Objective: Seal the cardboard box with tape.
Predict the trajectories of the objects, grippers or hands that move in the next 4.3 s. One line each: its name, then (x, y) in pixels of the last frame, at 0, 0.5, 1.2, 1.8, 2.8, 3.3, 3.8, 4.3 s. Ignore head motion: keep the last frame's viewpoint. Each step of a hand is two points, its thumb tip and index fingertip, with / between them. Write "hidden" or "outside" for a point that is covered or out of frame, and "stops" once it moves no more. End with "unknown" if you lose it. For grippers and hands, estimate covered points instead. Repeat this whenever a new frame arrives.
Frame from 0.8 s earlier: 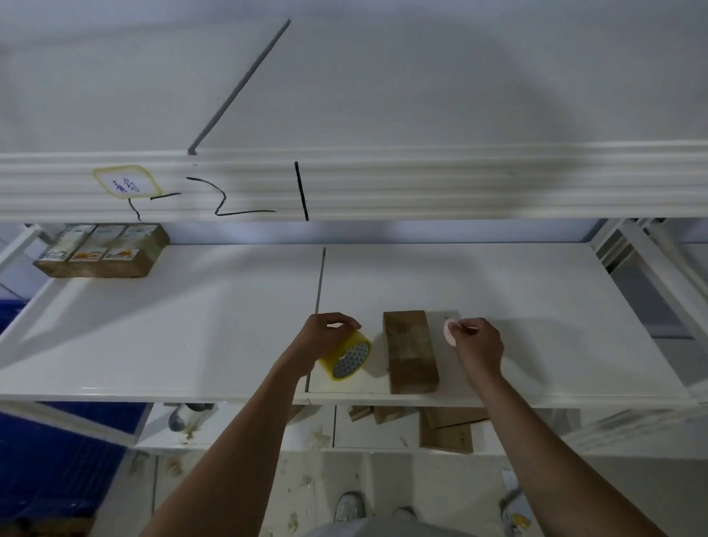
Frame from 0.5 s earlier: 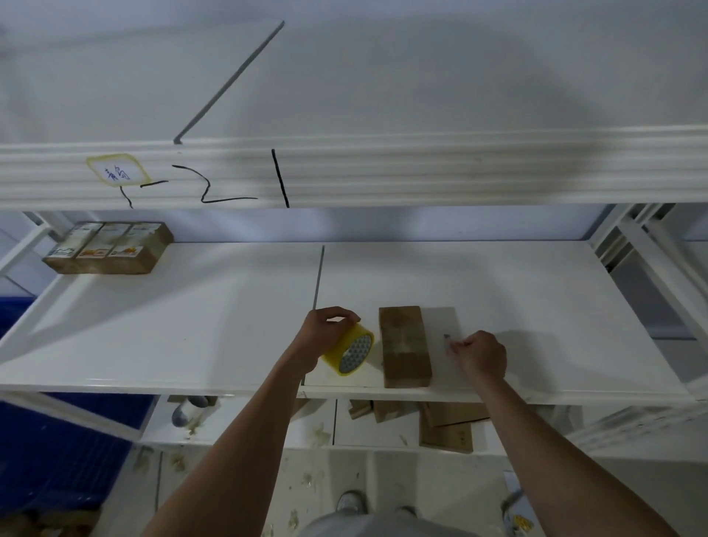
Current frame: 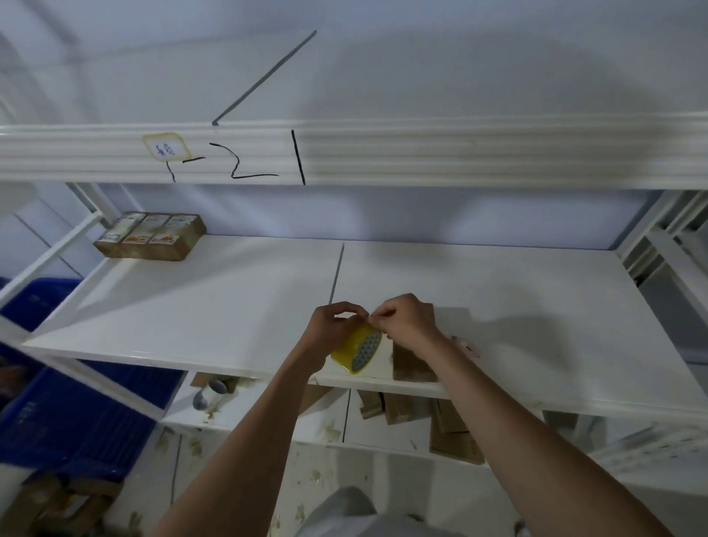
yellow tape roll: (356, 345) (325, 379) (322, 412) (325, 410) stops
left hand: (358, 314)/(365, 316) (332, 356)/(326, 348) (331, 375)/(319, 389) (332, 380)/(322, 386) (325, 348)/(321, 357) (392, 331)/(388, 341) (396, 333)/(391, 339) (403, 330)/(399, 344)
right hand: (366, 317)/(369, 318) (333, 342)/(338, 343) (327, 366)/(334, 364) (328, 366)/(343, 354) (384, 316)/(382, 321) (425, 326)/(437, 335) (420, 335)/(427, 343) (422, 332)/(428, 339)

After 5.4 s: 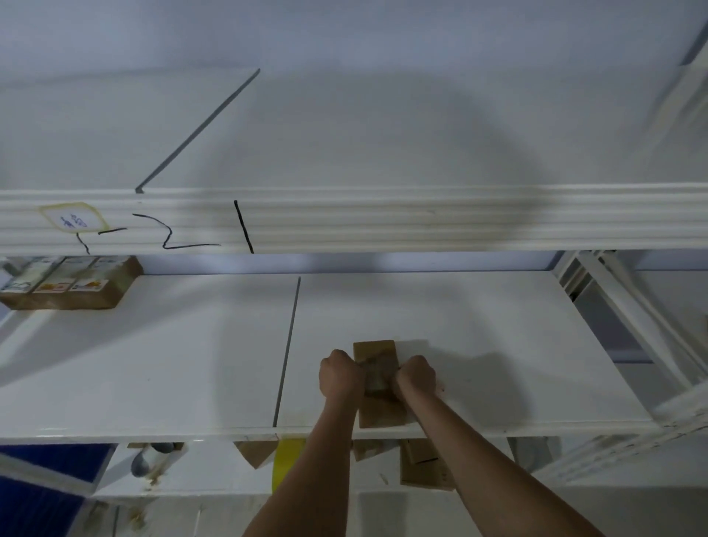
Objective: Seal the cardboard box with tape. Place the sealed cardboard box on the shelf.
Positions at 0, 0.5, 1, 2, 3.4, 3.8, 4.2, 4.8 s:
small brown cardboard box: (378, 383) (374, 381) (356, 328) (240, 347) (79, 333) (69, 309) (101, 311) (100, 315)
left hand: (344, 370)/(348, 372) (377, 378)/(364, 383) (322, 325)/(321, 323) (237, 342)/(233, 333) (54, 335)/(54, 314) (52, 309)/(48, 291) (82, 301)/(78, 309) (89, 316)/(88, 311)
right hand: (408, 371)/(410, 372) (386, 370)/(396, 378) (350, 326)/(370, 326) (243, 336)/(246, 336) (89, 308)/(112, 308) (89, 288)/(104, 292) (123, 299)/(128, 306) (98, 335)/(139, 306)

